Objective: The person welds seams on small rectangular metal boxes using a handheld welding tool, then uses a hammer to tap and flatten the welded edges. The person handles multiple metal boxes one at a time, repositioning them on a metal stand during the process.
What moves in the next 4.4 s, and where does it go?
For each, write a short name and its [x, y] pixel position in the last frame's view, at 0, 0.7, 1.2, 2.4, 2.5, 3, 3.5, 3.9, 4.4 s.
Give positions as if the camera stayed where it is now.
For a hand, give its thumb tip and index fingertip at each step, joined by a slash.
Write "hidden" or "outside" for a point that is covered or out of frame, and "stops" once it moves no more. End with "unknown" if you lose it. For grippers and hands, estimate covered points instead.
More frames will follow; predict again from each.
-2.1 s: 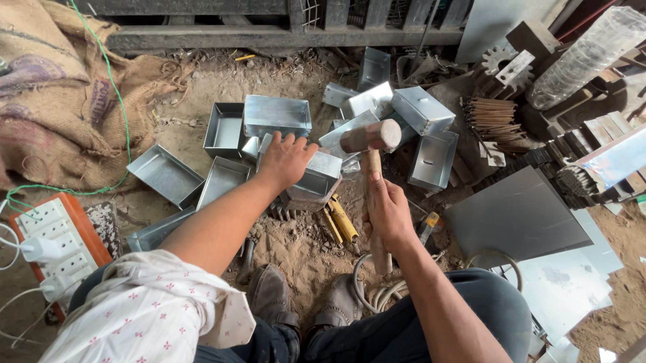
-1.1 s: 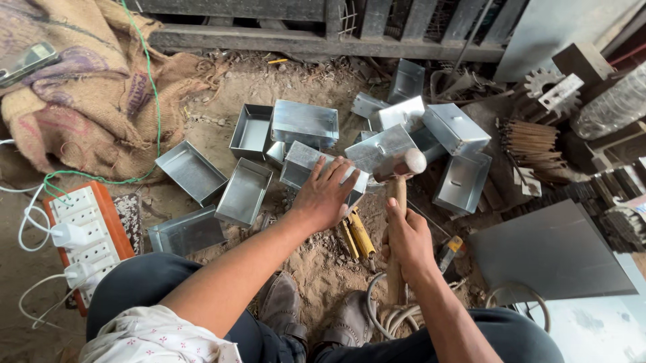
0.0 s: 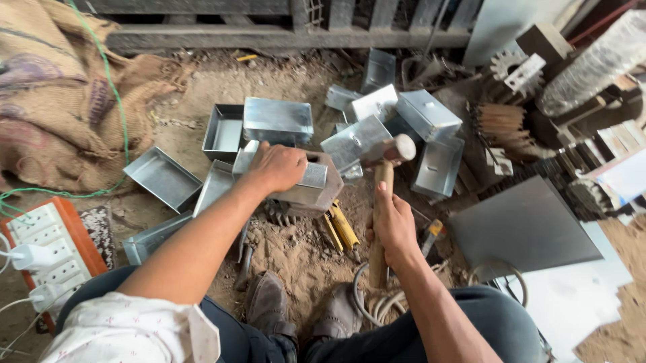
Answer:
wooden-handled hammer: [385, 190] [353, 206] [358, 208] [318, 289] [310, 287] [321, 284] stops
rectangular sheet-metal box: [285, 173] [287, 178] [289, 176] [290, 183] [283, 175] [288, 175] [263, 168] [289, 171] [289, 173]
left hand: [300, 159]/[299, 168] [304, 160]/[298, 159] [304, 159]/[296, 161] [311, 182]/[312, 161] [301, 211]/[305, 194] [301, 224]/[306, 205] [277, 201]/[285, 182] [285, 197]/[290, 180] [290, 194]/[298, 167]
right hand: [381, 186]/[373, 206] [350, 207]/[344, 229] [353, 206]/[351, 226] [315, 300]/[317, 293] [311, 302]/[311, 291] outside/[319, 300] [427, 349]/[407, 207] [413, 328]/[392, 204] [346, 190]/[343, 159]

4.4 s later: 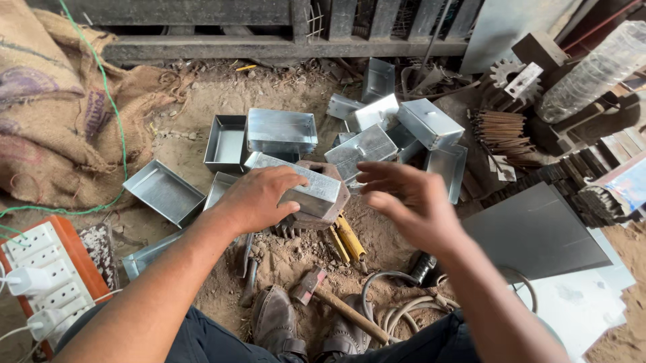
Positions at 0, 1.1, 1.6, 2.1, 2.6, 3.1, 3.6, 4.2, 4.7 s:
rectangular sheet-metal box: [296, 186] [296, 187] [282, 190] [285, 192] [283, 193] [341, 144] [355, 160] [324, 183] [285, 186]
left hand: [298, 208]/[305, 179] [294, 210]/[303, 175] [285, 204]/[293, 175] [299, 192]/[305, 167] [282, 210]/[307, 172] [327, 178]/[315, 158] [331, 199]/[312, 160] [304, 197]/[317, 167] [291, 213]/[293, 200]
right hand: [366, 209]/[357, 174] [361, 207]/[365, 193] [407, 217]/[414, 215] [433, 242]/[445, 246] [425, 243]/[452, 261] [427, 243]/[454, 261] [424, 242]/[450, 262] [423, 245]/[450, 263] [421, 247]/[449, 266]

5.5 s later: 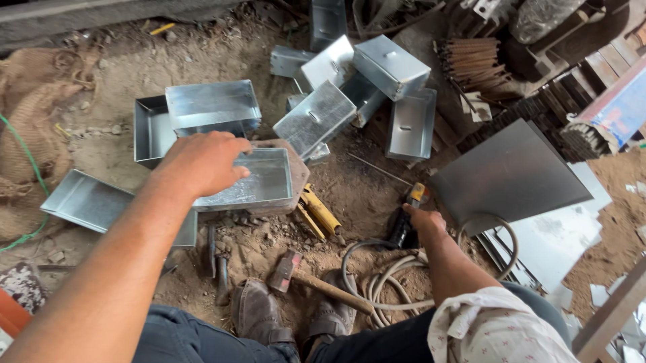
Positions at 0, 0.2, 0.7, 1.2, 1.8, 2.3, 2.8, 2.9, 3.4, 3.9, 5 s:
wooden-handled hammer: [315, 284] [315, 284] [315, 284] [315, 284] [304, 277] [302, 220] [291, 182] [300, 179] [311, 171] [353, 190] [303, 294]
rectangular sheet-metal box: [240, 179] [235, 180] [246, 179] [253, 157] [251, 160] [251, 159] [255, 157] [258, 156] [255, 155] [259, 156] [252, 167]
left hand: [246, 173]/[247, 149] [248, 172]/[249, 149] [229, 148]/[234, 149] [244, 159]/[244, 158] [242, 155]/[235, 134] [241, 162]/[236, 135] [245, 160]/[240, 134] [243, 159]/[240, 133] [240, 160]/[238, 134] [263, 145]/[255, 129] [268, 131]/[254, 151]
right hand: [403, 206]/[426, 220] [403, 207]/[421, 222] [405, 198]/[434, 200] [316, 246]/[323, 239] [314, 284]/[316, 271] [305, 222]/[312, 230] [283, 186]/[295, 188] [289, 185]/[297, 190] [297, 178]/[306, 178] [339, 188]/[343, 201] [413, 188]/[438, 202]

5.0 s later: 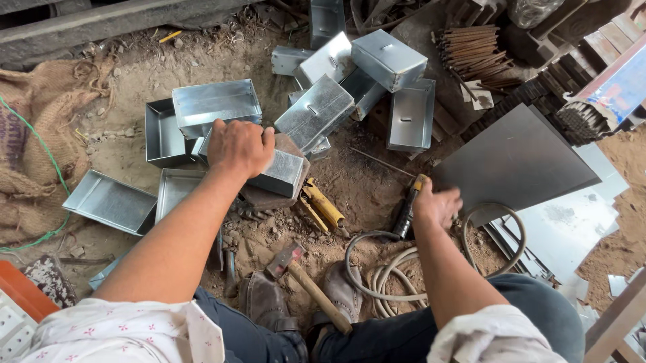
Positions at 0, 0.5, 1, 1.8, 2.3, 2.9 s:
yellow and black welding electrode holder: [409, 206] [419, 203] [422, 211] [419, 215] [433, 232] [443, 293]
left hand: [271, 129]/[259, 149] [278, 135]/[264, 146] [291, 146]/[286, 142] [366, 207]/[360, 199] [379, 218]/[377, 202] [410, 193]/[409, 187]
right hand: [422, 181]/[448, 195] [407, 205]/[422, 218] [410, 204]/[419, 217] [407, 201]/[417, 215] [421, 199]/[419, 208] [396, 202]/[398, 207]

